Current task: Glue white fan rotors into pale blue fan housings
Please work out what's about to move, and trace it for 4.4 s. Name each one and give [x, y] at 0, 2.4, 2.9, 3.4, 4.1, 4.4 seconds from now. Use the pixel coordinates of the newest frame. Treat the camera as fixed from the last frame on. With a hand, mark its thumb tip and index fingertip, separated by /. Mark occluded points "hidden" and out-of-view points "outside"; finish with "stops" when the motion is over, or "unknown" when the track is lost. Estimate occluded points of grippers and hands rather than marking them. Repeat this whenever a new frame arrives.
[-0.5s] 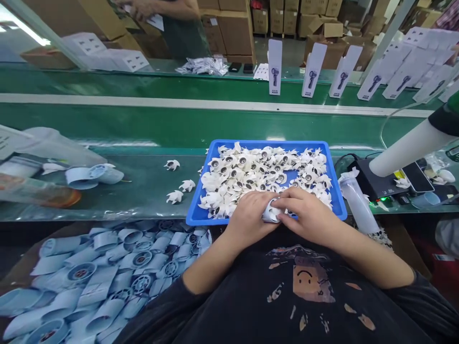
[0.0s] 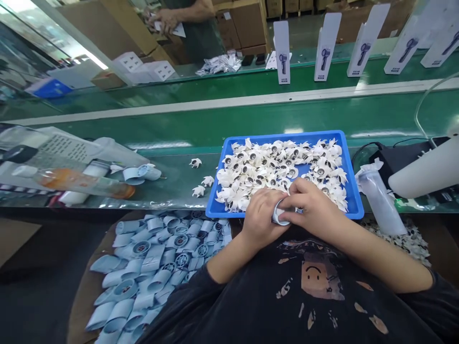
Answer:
pale blue fan housing: [280, 214] [347, 128] stops
pale blue fan housing: hidden hidden [169, 234] [301, 219] [341, 242] [342, 241]
white glue dispenser with green cap: [430, 167] [454, 183] outside outside hidden outside
right hand: [278, 213]/[276, 209] outside unknown

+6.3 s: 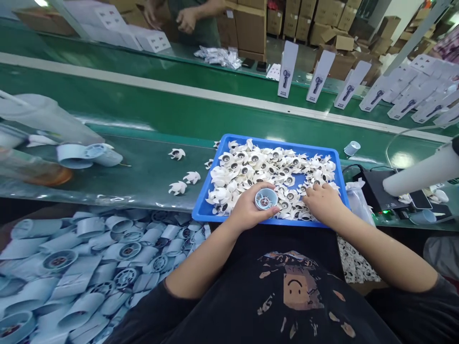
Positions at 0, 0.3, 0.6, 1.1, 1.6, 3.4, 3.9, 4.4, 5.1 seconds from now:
pale blue fan housing: [265, 200] [264, 195] [293, 213] [299, 204] [299, 174] [287, 139] stops
pale blue fan housing: hidden hidden hidden hidden hidden hidden hidden [183, 211] [339, 231]
white glue dispenser with green cap: [427, 172] [427, 172] [427, 172] [427, 172] [427, 172] [448, 186] [457, 188] outside outside
white fan rotor: hidden [308, 192] [312, 207] [309, 203] [298, 173] hidden hidden hidden hidden
left hand: [279, 207]/[272, 189] [275, 207]/[265, 180] [303, 227]/[302, 198] [301, 209]/[306, 189] [302, 186]/[304, 163] unknown
right hand: [309, 200]/[306, 205] [311, 196]/[306, 196] [318, 207]/[304, 202] [312, 207]/[306, 200] [355, 225]/[352, 222] [443, 197]/[442, 171] unknown

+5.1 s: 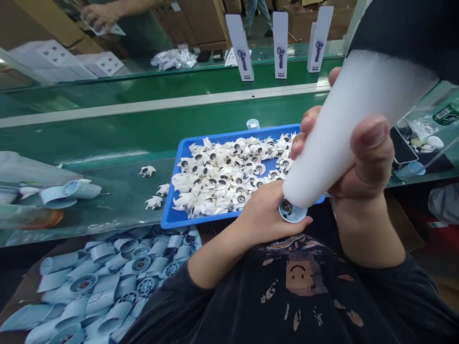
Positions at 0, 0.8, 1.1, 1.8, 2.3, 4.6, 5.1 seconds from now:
pale blue fan housing: [292, 208] [246, 186] [225, 182] [223, 184] [248, 204] [223, 122] [223, 122]
white glue dispenser with green cap: [359, 115] [367, 125] [373, 123] [373, 123] [373, 123] [367, 128] [382, 140]
white fan rotor: hidden hidden hidden [285, 172] [260, 200] hidden hidden
left hand: [310, 214]/[297, 202] [266, 193]/[257, 169] [246, 184]/[235, 169] [244, 194]/[237, 169] [265, 205]/[265, 191] unknown

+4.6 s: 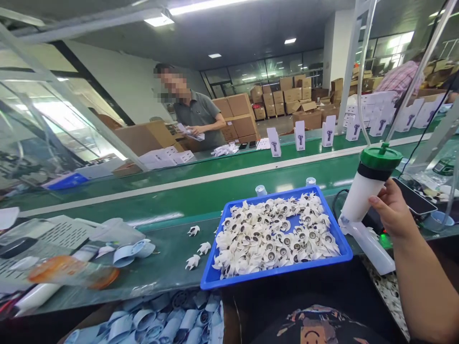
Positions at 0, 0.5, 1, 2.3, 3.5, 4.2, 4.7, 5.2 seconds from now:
pale blue fan housing: hidden [197, 266] [281, 255] [326, 275] [253, 242] [257, 246] [253, 249] [277, 256]
white glue dispenser with green cap: [366, 188] [374, 198] [388, 215] [346, 212] [348, 180] stops
white fan rotor: hidden hidden hidden hidden hidden [293, 239] [288, 237] [275, 256]

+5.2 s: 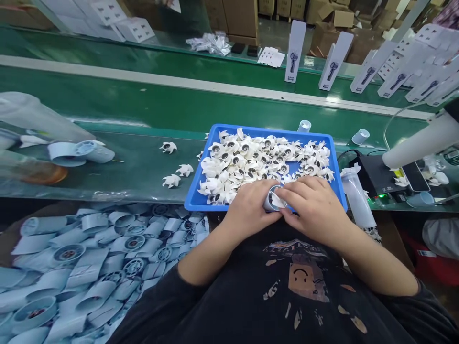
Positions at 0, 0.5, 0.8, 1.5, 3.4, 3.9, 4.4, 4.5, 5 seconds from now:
pale blue fan housing: [275, 199] [277, 206] [283, 206] [253, 152] [273, 125] stops
pale blue fan housing: hidden hidden hidden hidden hidden [133, 221] [308, 220] [316, 222] [326, 231]
white glue dispenser with green cap: [427, 141] [427, 141] [427, 141] [427, 141] hidden [400, 192] [446, 159] [445, 153] [434, 167]
white fan rotor: [278, 199] [286, 207] [294, 204] [265, 147] hidden hidden hidden hidden hidden
left hand: [281, 206]/[280, 187] [289, 213]/[290, 195] [295, 211]/[298, 194] [274, 156]/[268, 135] unknown
right hand: [284, 205]/[277, 194] [294, 207]/[282, 203] [298, 206]/[295, 202] [331, 218]/[322, 217] unknown

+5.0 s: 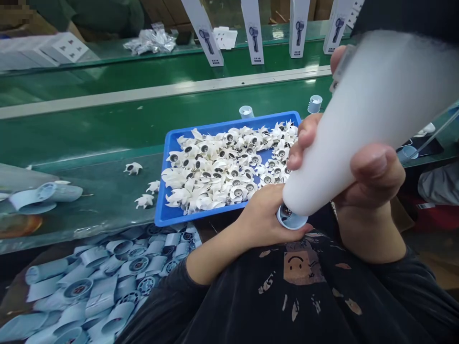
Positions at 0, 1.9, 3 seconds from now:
pale blue fan housing: [291, 215] [206, 165] [237, 193]
white glue dispenser with green cap: [369, 115] [349, 61] [349, 61]
left hand: [311, 222]/[297, 209] [228, 173]/[198, 151] [254, 202]/[245, 174]

